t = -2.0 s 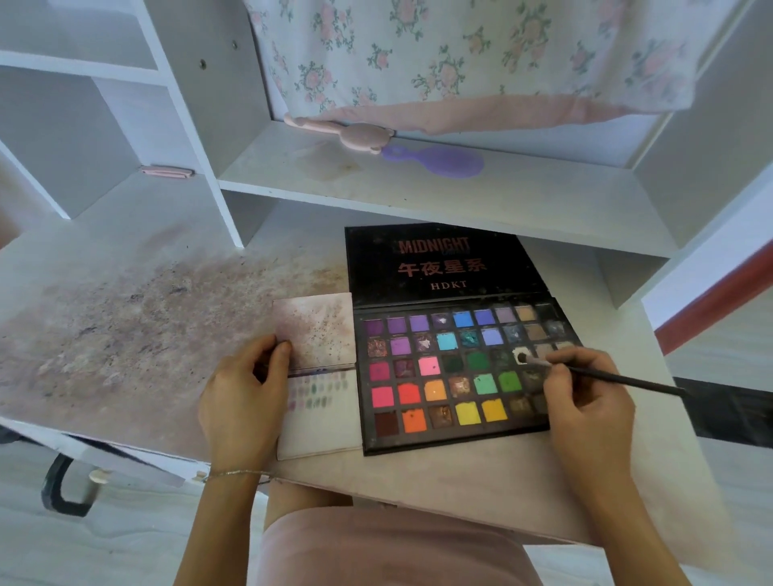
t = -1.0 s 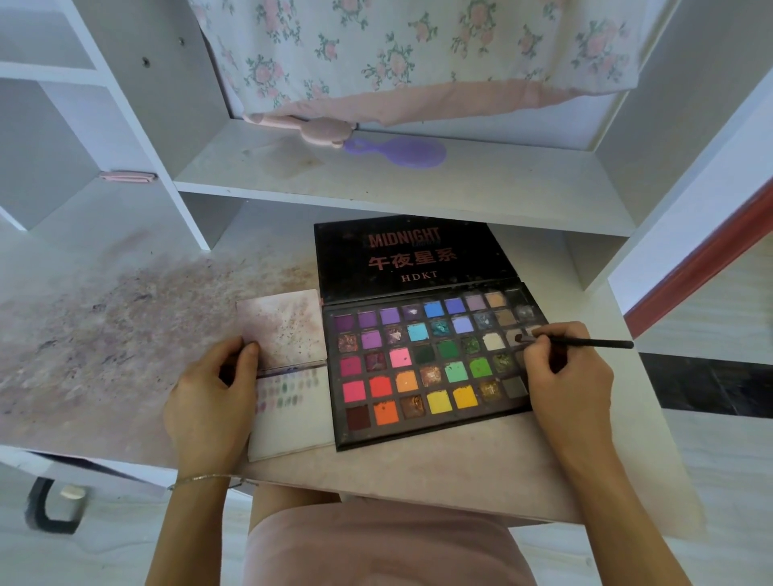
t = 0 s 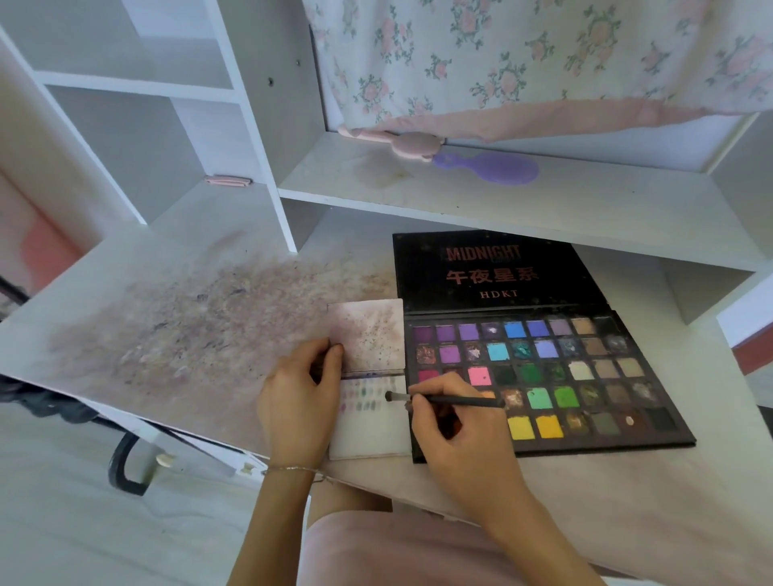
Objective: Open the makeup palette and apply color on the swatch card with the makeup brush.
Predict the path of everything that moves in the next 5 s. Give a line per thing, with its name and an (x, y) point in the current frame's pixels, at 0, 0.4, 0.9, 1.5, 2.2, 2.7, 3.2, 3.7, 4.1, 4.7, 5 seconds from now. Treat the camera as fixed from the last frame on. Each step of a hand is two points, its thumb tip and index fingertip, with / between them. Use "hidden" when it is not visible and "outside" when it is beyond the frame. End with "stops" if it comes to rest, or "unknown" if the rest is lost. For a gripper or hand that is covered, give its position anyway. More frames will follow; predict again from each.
black makeup brush: (446, 400) (439, 401) (438, 405) (440, 401) (587, 399) (718, 392) (709, 391) (700, 394) (566, 393) (449, 406) (445, 409)
right hand: (409, 397)/(402, 399) (406, 400)/(399, 397) (406, 402)/(401, 402) (407, 399)/(399, 403) (539, 384)/(533, 372) (676, 374)/(668, 363) (670, 375)/(658, 370) (652, 377)/(646, 368) (517, 386)/(517, 386) (412, 404)/(408, 405) (412, 405)/(410, 408)

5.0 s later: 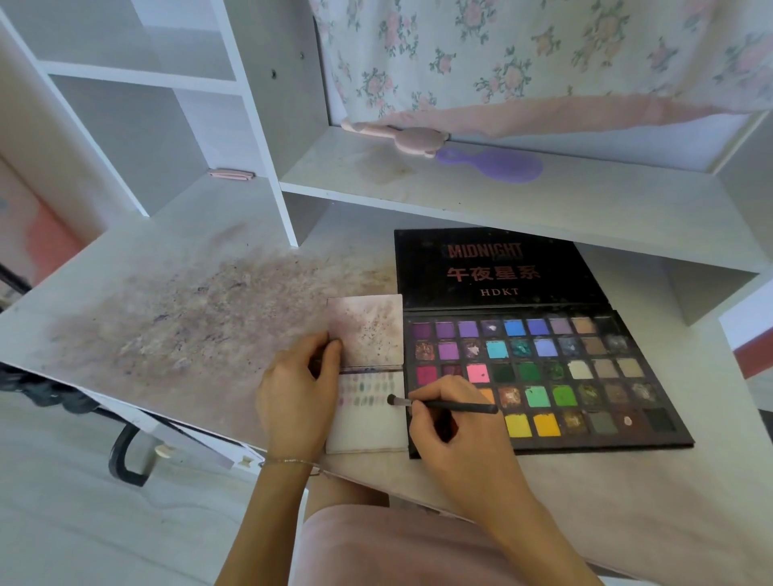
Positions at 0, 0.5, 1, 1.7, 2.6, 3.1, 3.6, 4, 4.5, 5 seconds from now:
black makeup brush: (442, 405) (441, 404) (474, 388) (500, 397) (498, 394) (408, 409) (385, 403) (383, 407) (382, 404) (414, 394)
left hand: (332, 341)/(332, 335) (329, 341)/(331, 335) (331, 342)/(333, 336) (317, 347)/(322, 343) (321, 347)/(326, 346) (325, 349)/(332, 345) (323, 347)/(330, 350) (323, 346)/(332, 344) (323, 346)/(332, 347) (321, 354)/(311, 318)
right hand: (409, 400)/(407, 404) (409, 402)/(405, 403) (433, 377)/(421, 375) (453, 386)/(444, 391) (455, 388)/(443, 390) (371, 408)/(363, 409) (359, 407)/(348, 413) (358, 412)/(349, 416) (359, 412)/(350, 417) (388, 391)/(374, 390)

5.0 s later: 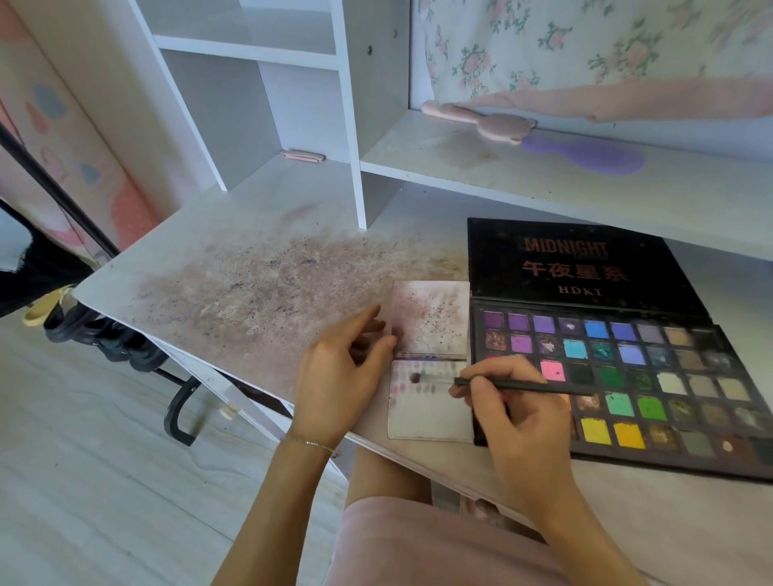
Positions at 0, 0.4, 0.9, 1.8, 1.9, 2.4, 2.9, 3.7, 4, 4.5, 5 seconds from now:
black makeup brush: (500, 384) (602, 394) (630, 398) (623, 397) (588, 387) (472, 363) (467, 364) (467, 370) (531, 365) (672, 405) (662, 403)
small folding swatch card: (430, 359) (433, 358) (438, 330) stops
left hand: (391, 335)/(383, 299) (429, 428)/(393, 339) (420, 385)/(395, 351) (387, 390)/(391, 367) (395, 394)/(397, 366) (395, 397)/(399, 370) (394, 395)/(399, 370) (394, 396)/(399, 370) stops
right hand: (472, 377)/(455, 375) (555, 376)/(552, 375) (589, 386)/(573, 380) (583, 386)/(566, 381) (558, 379)/(548, 372) (449, 359)/(443, 363) (445, 361)/(439, 368) (443, 365)/(434, 366) (508, 353)/(492, 338) (622, 389)/(612, 392) (613, 397)/(600, 399)

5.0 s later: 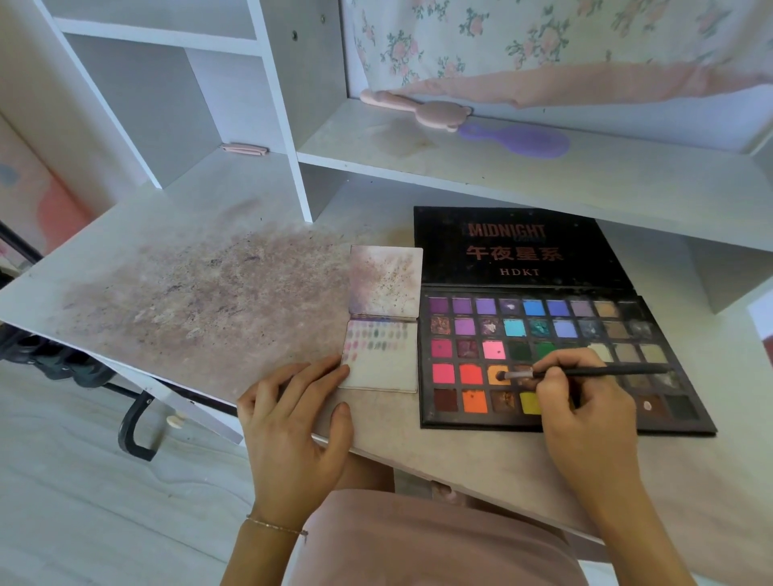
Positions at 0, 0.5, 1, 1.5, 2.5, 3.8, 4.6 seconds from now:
black makeup brush: (585, 371) (578, 366) (425, 336) (416, 343) (414, 342) (616, 376) (579, 374)
right hand: (544, 370)/(531, 372) (533, 363)/(512, 361) (399, 337)/(390, 338) (391, 346)/(383, 349) (391, 345)/(379, 347) (576, 369)/(560, 371) (538, 370)/(523, 369)

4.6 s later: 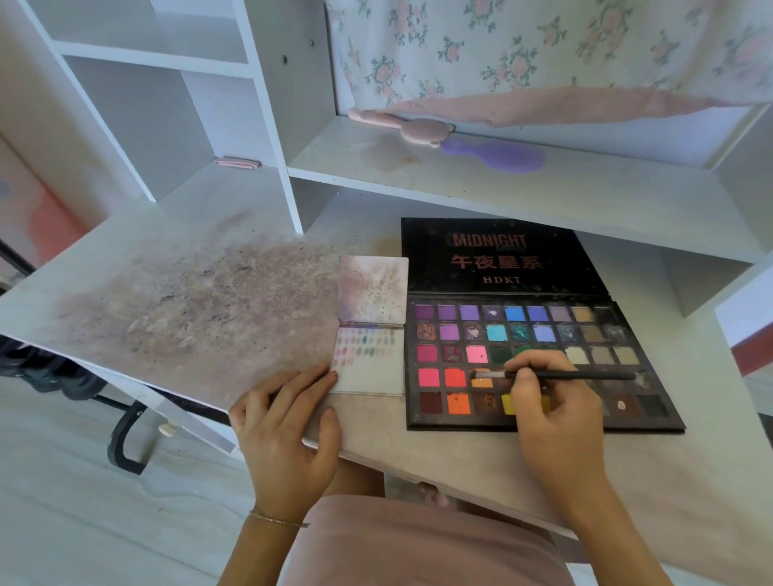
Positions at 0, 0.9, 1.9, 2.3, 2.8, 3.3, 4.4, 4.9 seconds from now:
black makeup brush: (553, 375) (411, 349) (425, 344) (522, 366) (619, 386) (609, 388) (421, 353) (415, 353)
right hand: (516, 371)/(501, 371) (384, 351)/(367, 347) (401, 337)/(387, 334) (490, 350)/(473, 344) (572, 381)/(565, 376) (565, 385)/(559, 387) (394, 353)/(390, 356) (391, 356)/(387, 357)

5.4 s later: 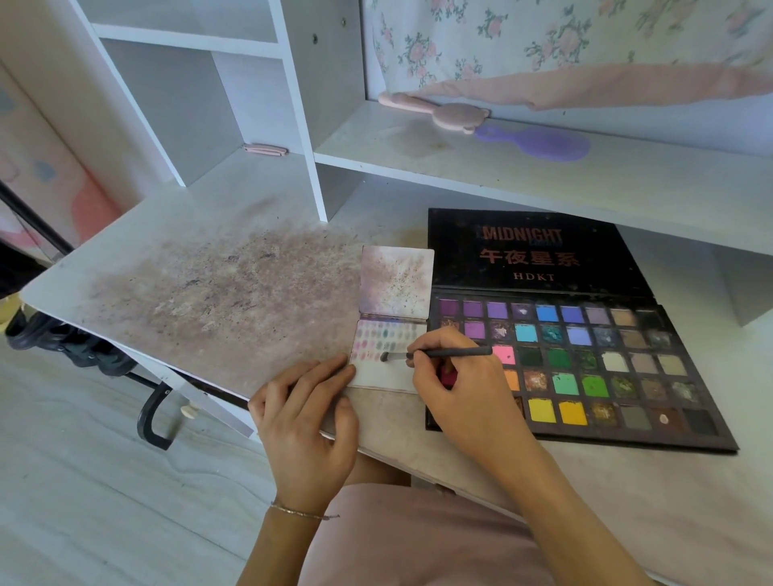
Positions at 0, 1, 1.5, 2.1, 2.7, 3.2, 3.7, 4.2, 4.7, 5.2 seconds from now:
black makeup brush: (437, 353) (556, 369) (706, 399) (696, 398) (619, 382) (452, 337) (446, 342) (445, 345) (444, 342) (485, 335)
left hand: (341, 385)/(353, 365) (384, 380)/(357, 365) (370, 372)/(355, 355) stops
right hand: (412, 354)/(405, 354) (523, 357)/(508, 348) (641, 380)/(643, 378) (636, 383)/(631, 386) (566, 373)/(555, 377) (428, 336)/(420, 336) (420, 340)/(416, 344) (418, 342)/(416, 345) (419, 341)/(415, 345) (458, 326)/(445, 311)

